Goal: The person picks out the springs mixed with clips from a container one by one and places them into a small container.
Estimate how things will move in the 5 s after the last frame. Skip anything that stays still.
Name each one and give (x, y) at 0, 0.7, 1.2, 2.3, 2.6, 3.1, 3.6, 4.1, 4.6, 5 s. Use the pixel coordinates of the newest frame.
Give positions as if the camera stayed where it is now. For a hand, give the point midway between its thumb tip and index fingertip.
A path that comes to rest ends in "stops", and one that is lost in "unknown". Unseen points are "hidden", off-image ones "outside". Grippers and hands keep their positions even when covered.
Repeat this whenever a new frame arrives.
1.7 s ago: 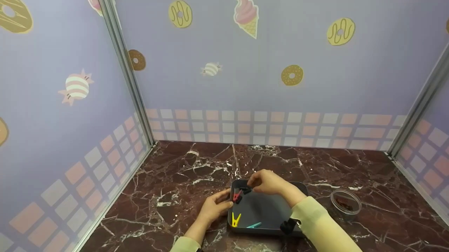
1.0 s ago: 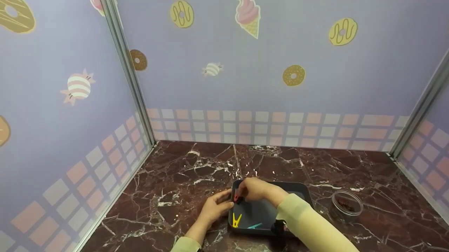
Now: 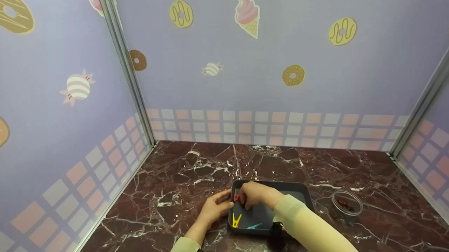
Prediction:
small black spring: (243, 203) (247, 199) (252, 198) (277, 198) (282, 198) (291, 196) (302, 194) (314, 191) (331, 190) (341, 193)
right hand: (243, 203) (248, 197) (251, 196) (275, 196) (279, 196) (288, 194) (299, 192) (310, 189) (326, 189) (337, 192)

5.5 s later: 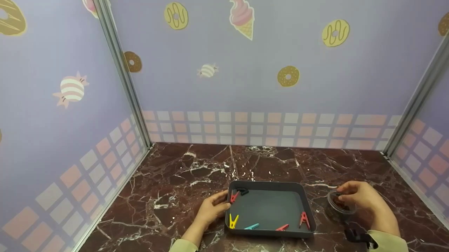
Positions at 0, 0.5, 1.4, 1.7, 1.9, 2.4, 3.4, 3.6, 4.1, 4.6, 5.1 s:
right hand: (335, 192) (336, 192) (332, 190) (330, 189) (328, 187) (320, 185) (287, 182) (280, 183) (264, 181) (252, 180) (245, 186)

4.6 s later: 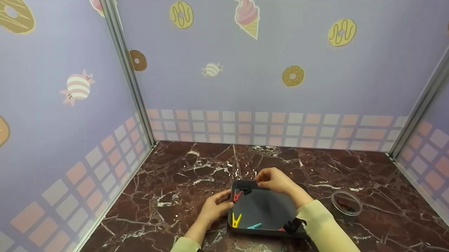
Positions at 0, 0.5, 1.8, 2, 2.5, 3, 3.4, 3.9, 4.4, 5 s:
small black spring: (248, 192) (248, 192) (252, 196) (254, 196) (259, 193) (274, 190) (284, 189) (291, 189) (301, 187) (321, 186)
right hand: (255, 180) (248, 186) (252, 194) (254, 192) (258, 191) (271, 188) (280, 187) (288, 187) (298, 186) (317, 184)

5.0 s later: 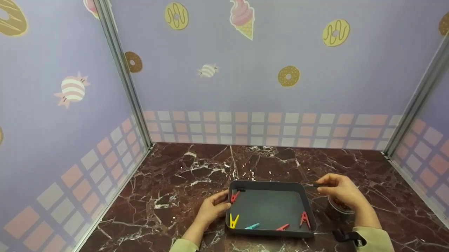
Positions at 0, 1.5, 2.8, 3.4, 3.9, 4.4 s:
small black spring: (317, 185) (339, 192) hidden hidden hidden hidden
right hand: (314, 183) (336, 191) (309, 185) (292, 181) (274, 178) (258, 178)

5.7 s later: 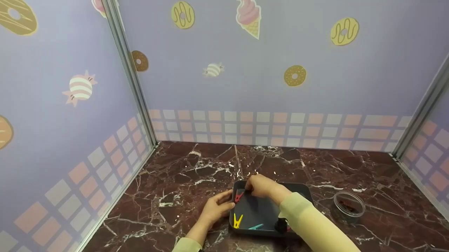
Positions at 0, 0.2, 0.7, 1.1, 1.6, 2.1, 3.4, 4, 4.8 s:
small black spring: (248, 191) (249, 193) (249, 195) (251, 198) (257, 194) (266, 193) (290, 193) (308, 190) (337, 191)
right hand: (247, 190) (248, 193) (248, 195) (251, 196) (257, 191) (265, 191) (287, 192) (305, 188) (332, 189)

